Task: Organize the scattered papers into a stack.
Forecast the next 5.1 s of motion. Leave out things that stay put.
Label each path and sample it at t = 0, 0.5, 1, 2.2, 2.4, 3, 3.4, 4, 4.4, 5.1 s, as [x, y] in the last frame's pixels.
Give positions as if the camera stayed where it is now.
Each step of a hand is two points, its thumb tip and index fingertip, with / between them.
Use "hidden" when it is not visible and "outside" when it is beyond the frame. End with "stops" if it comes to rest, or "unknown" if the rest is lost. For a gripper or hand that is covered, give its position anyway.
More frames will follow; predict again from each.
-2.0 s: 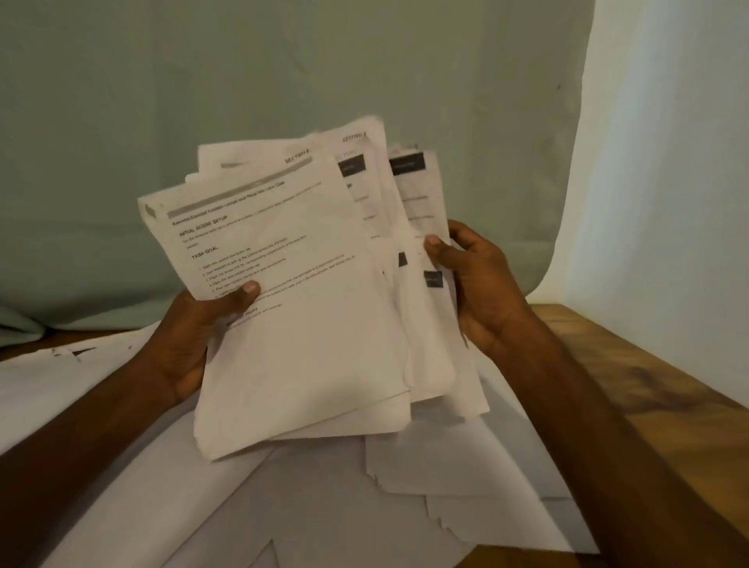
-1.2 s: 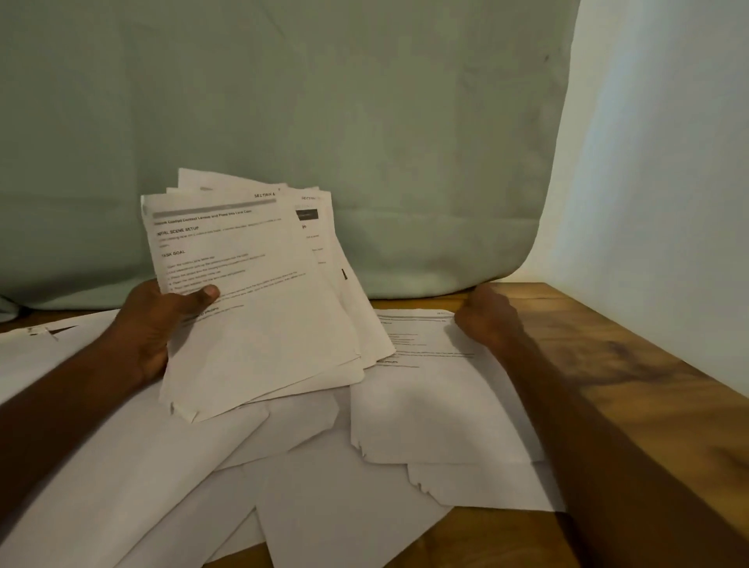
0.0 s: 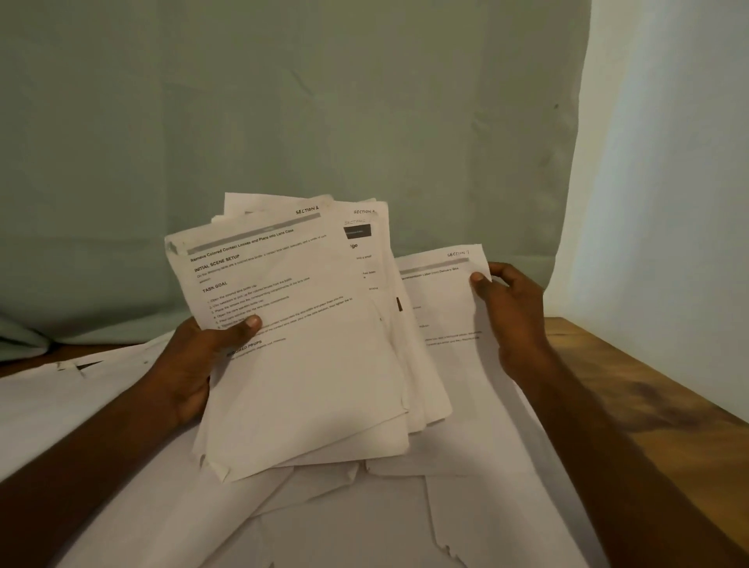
stack of printed papers: [298, 334] [326, 346] [293, 342] [332, 338] [333, 343] [358, 252] [471, 220] [455, 269] [452, 269] [343, 281]
printed sheet with gray header: [503, 515] [503, 515] [511, 465] [480, 358] [479, 377] hidden hidden hidden hidden hidden
left hand: [258, 327]/[259, 294] [285, 335]/[293, 302] [262, 335]/[262, 308] [287, 333]/[294, 292] [283, 332]/[288, 295] [322, 256]/[312, 221] [436, 224]/[413, 196] [419, 305]/[397, 285] [398, 321]/[388, 303] [307, 297]/[311, 279]
right hand: [476, 274]/[473, 264] [435, 256]/[432, 246] [496, 372]/[526, 365] [432, 248]/[426, 247] [433, 250]/[417, 249] [435, 261]/[439, 241] [551, 223]/[556, 213] [476, 297]/[495, 290] [480, 299]/[488, 295] [376, 323]/[378, 313]

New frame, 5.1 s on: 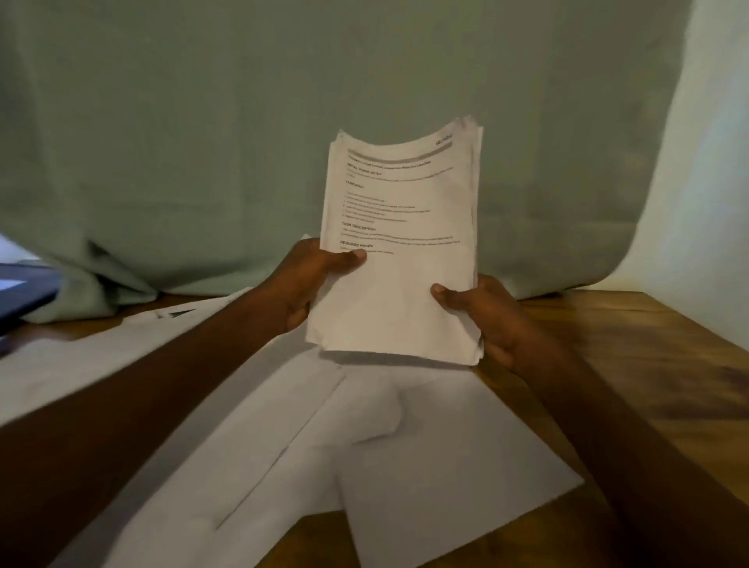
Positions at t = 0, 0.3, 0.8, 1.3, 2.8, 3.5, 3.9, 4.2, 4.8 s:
stack of printed papers: [398, 246] [147, 231] [116, 239] [148, 201] [163, 188] [153, 194] [162, 197] [170, 206] [155, 198]
printed sheet with gray header: [244, 363] [244, 363] [265, 375] [243, 367] [328, 208] [406, 295] [454, 313] [476, 394] [476, 394]
printed sheet with gray header: hidden hidden hidden hidden [299, 381] [299, 381] [299, 381] [299, 381] [295, 354]
left hand: [364, 261]/[368, 244] [127, 272]/[118, 258] [105, 283]/[91, 269] [150, 247]/[143, 235] [155, 241]/[157, 207] [152, 248]/[153, 216] [156, 249]/[153, 220] [162, 252]/[160, 223] [152, 250]/[156, 225]
right hand: [429, 288]/[431, 278] [335, 345]/[336, 341] [276, 364]/[290, 349] [228, 396]/[265, 332] [389, 235]/[373, 225] [418, 335]/[439, 322] [402, 317]/[457, 328] [313, 304]/[344, 296] [283, 327]/[288, 314]

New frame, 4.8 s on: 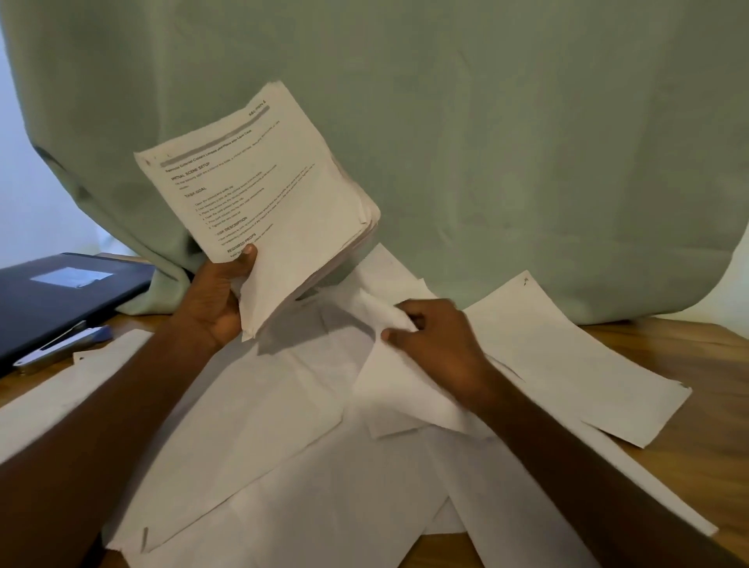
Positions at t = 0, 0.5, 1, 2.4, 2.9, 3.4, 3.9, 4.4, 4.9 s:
stack of printed papers: [263, 201] [271, 202] [289, 211] [293, 228] [298, 231] [299, 232] [293, 235] [276, 217] [294, 230]
printed sheet with gray header: [398, 363] [451, 245] [531, 197] [530, 340] [592, 345] [607, 368] [709, 394] stops
sheet titled Finalize Oil Bottle Refill: hidden [432, 382] [432, 382] [432, 382] [432, 382] [432, 382] [415, 383] [436, 311] [466, 259]
left hand: [257, 251]/[259, 227] [268, 252]/[272, 224] [278, 257]/[283, 231] [282, 270]/[290, 242] [285, 272]/[289, 246] [286, 274]/[289, 247] [282, 275]/[284, 253] [272, 267]/[276, 246] [284, 272]/[289, 249]
right hand: [382, 334]/[384, 322] [498, 252]/[466, 237] [565, 223]/[568, 207] [469, 345]/[501, 336] [516, 327]/[511, 320] [495, 327]/[491, 317] [366, 360]/[401, 325] [426, 304]/[428, 309] [505, 257]/[472, 247]

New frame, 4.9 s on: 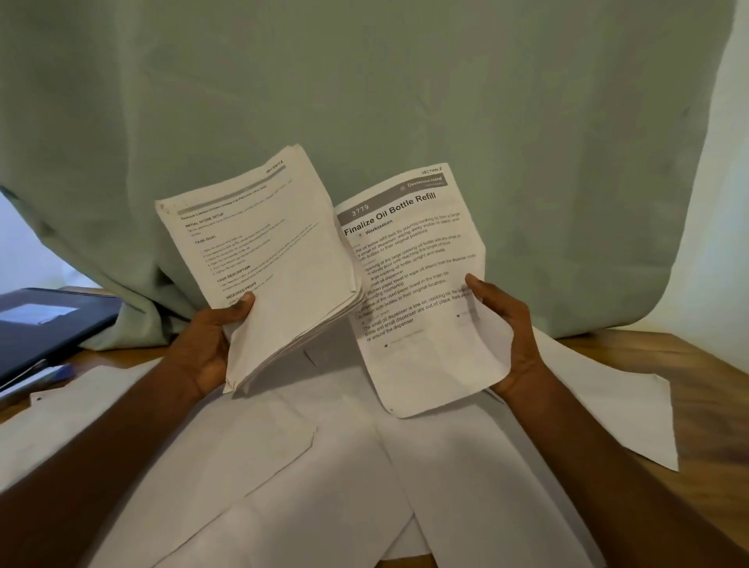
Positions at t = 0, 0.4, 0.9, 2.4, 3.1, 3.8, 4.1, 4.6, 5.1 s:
stack of printed papers: [263, 260] [266, 261] [276, 266] [278, 273] [280, 274] [279, 274] [284, 275] [286, 275] [268, 268]
sheet titled Finalize Oil Bottle Refill: [421, 287] [476, 253] [500, 334] [546, 378] stops
printed sheet with gray header: [480, 474] [480, 474] [480, 474] [475, 497] [440, 484] [435, 483] [418, 481] [414, 459] [426, 363]
left hand: [253, 302]/[259, 279] [256, 303]/[263, 276] [262, 308]/[266, 285] [264, 312]/[268, 288] [263, 314]/[268, 291] [262, 314]/[265, 290] [265, 316]/[268, 293] [265, 315]/[269, 292] [256, 310]/[259, 287]
right hand: [463, 281]/[434, 272] [508, 267]/[504, 255] [493, 360]/[506, 348] [381, 422]/[412, 371] [332, 427]/[380, 375] [332, 407]/[364, 381] [340, 430]/[371, 382] [375, 396]/[372, 368] [417, 294]/[419, 254]

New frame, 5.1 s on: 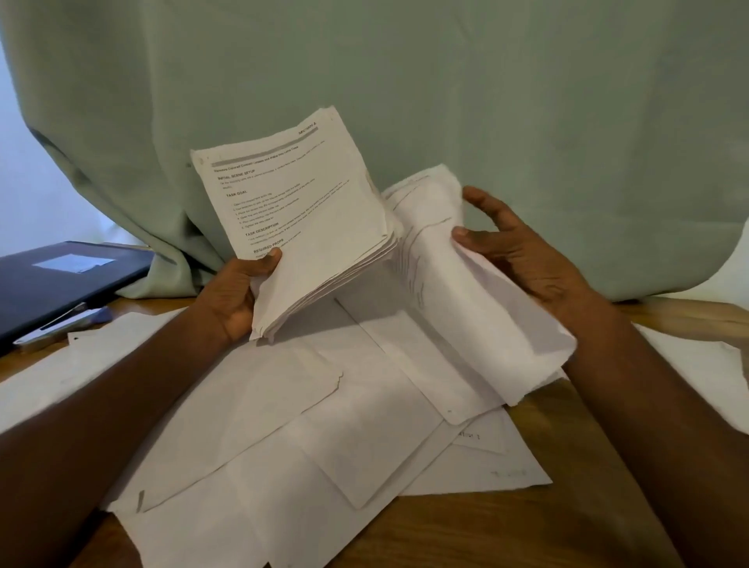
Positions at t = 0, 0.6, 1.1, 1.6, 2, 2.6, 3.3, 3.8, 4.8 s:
stack of printed papers: [295, 217] [307, 229] [341, 247] [340, 232] [323, 235] [287, 223] [284, 197] [299, 210] [284, 206]
printed sheet with gray header: [474, 287] [446, 336] [470, 330] [600, 175] [600, 322] [668, 354] [668, 354] [668, 354] hidden
printed sheet with gray header: [410, 345] [410, 345] [410, 345] [410, 345] [410, 345] [415, 340] [449, 232] [446, 261] [599, 329]
left hand: [283, 259]/[286, 237] [291, 265]/[296, 243] [309, 271]/[315, 250] [309, 255]/[308, 233] [295, 258]/[294, 238] [269, 255]/[266, 236] [275, 246]/[279, 222] [284, 250]/[289, 223] [272, 247]/[275, 222]
right hand: [454, 236]/[458, 195] [471, 290]/[470, 285] [480, 285]/[484, 260] [614, 172]/[634, 139] [527, 331]/[524, 310] [368, 361]/[403, 319] [496, 209]/[471, 210] [493, 229]/[468, 231] [501, 330]/[518, 322]

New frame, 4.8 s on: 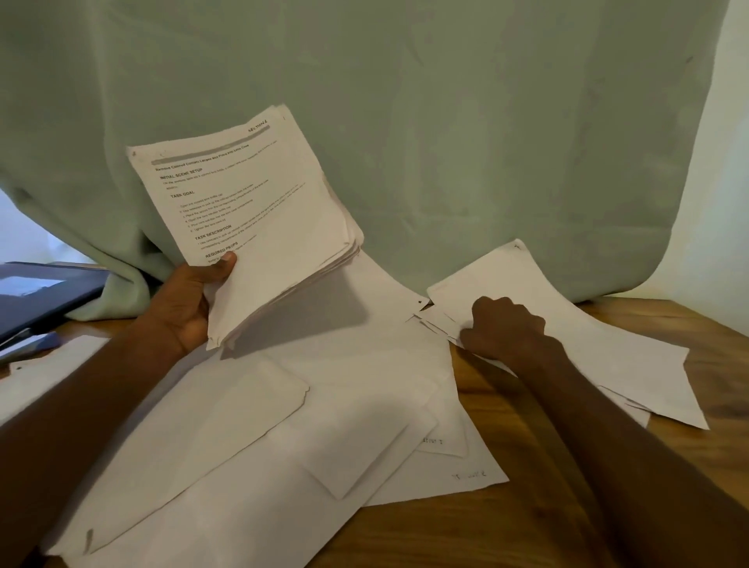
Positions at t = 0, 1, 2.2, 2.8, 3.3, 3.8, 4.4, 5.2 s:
stack of printed papers: [248, 220] [180, 195] [188, 196] [255, 218] [262, 218] [278, 237] [287, 247] [313, 266]
printed sheet with gray header: [550, 328] [577, 332] stops
stapled printed sheet with gray header: [199, 433] [176, 408] [333, 241] [382, 249] [397, 243] [403, 232] [388, 255] hidden
left hand: [236, 261]/[239, 236] [168, 240]/[165, 224] [196, 243]/[197, 226] [236, 247]/[238, 228] [243, 249]/[243, 227] [241, 259]/[240, 237] [253, 268]/[257, 248] [279, 283]/[279, 258]
right hand: [466, 333]/[480, 325] [191, 414]/[224, 366] [366, 256]/[370, 264] [417, 246]/[404, 232] [430, 245]/[418, 229] [433, 241]/[413, 226] [409, 268]/[389, 241] [439, 253]/[429, 246]

